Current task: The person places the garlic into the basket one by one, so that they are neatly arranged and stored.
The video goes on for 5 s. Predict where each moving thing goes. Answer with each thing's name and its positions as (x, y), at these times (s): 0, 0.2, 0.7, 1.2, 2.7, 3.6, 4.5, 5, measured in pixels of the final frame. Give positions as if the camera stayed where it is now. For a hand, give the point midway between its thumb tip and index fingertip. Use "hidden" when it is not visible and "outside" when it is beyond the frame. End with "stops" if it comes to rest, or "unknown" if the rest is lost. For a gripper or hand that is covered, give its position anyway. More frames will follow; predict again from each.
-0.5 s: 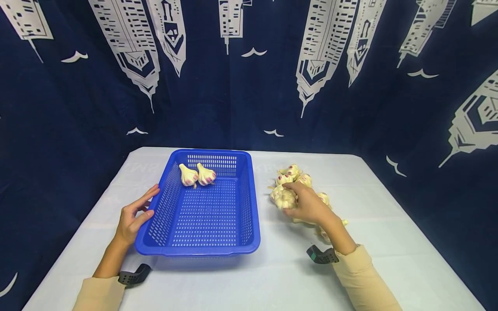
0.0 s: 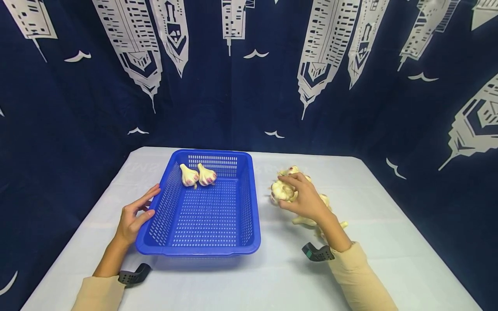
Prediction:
white garlic bulb with purple streaks: (282, 191) (279, 189) (271, 185) (260, 177) (229, 160) (214, 158) (222, 174) (222, 175)
right hand: (284, 190) (282, 190) (276, 186) (266, 178) (233, 161) (219, 161) (228, 178) (230, 180)

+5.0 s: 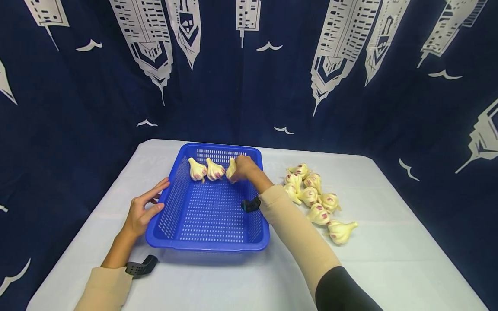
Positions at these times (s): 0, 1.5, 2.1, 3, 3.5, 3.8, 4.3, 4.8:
white garlic bulb with purple streaks: (232, 171) (237, 175) (243, 177) stops
right hand: (239, 176) (243, 169) (243, 164) (249, 164) (254, 166) (259, 168) (272, 170) (288, 180)

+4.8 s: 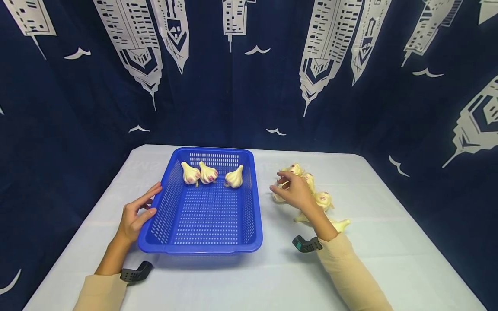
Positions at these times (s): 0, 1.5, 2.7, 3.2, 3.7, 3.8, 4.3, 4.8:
white garlic bulb with purple streaks: (279, 196) (280, 194) (279, 189) (278, 183) (275, 178) (274, 176) (272, 172) (266, 171)
right hand: (279, 181) (284, 191) (280, 187) (282, 180) (280, 174) (280, 174) (276, 171) (270, 168)

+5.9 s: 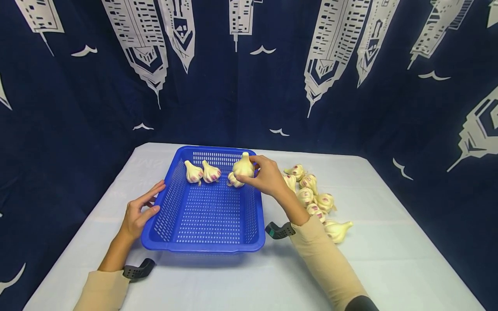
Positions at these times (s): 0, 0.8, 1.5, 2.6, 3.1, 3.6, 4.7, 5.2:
white garlic bulb with purple streaks: (244, 168) (231, 162) (214, 162) (197, 176) (192, 181) (190, 185) stops
right hand: (249, 169) (234, 166) (218, 166) (202, 178) (198, 182) (197, 186) (198, 179) (200, 169)

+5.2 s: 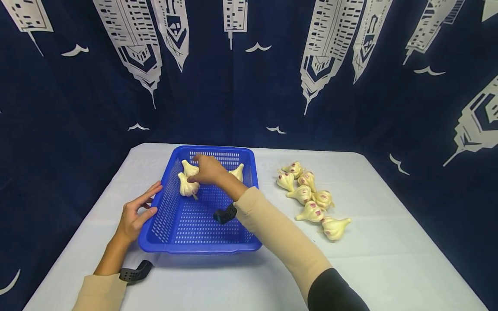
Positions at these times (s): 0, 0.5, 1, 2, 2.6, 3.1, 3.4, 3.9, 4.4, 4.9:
right hand: (196, 169) (199, 170) (215, 172) (253, 184) (279, 195) (298, 202) (305, 201) (315, 203) (314, 209) (315, 211)

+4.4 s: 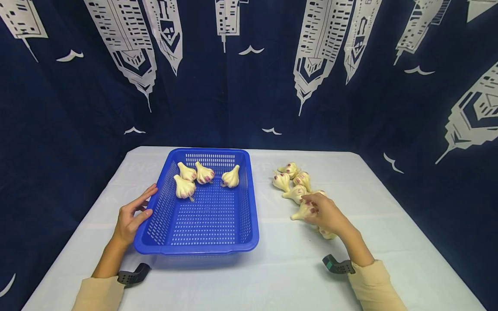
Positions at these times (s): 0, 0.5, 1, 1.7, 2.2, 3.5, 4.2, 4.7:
white garlic bulb with purple streaks: (307, 212) (305, 211) (303, 209) (301, 199) (296, 194) (269, 180) (251, 176) (244, 172)
right hand: (309, 208) (310, 210) (309, 210) (307, 201) (301, 195) (277, 180) (260, 178) (252, 174)

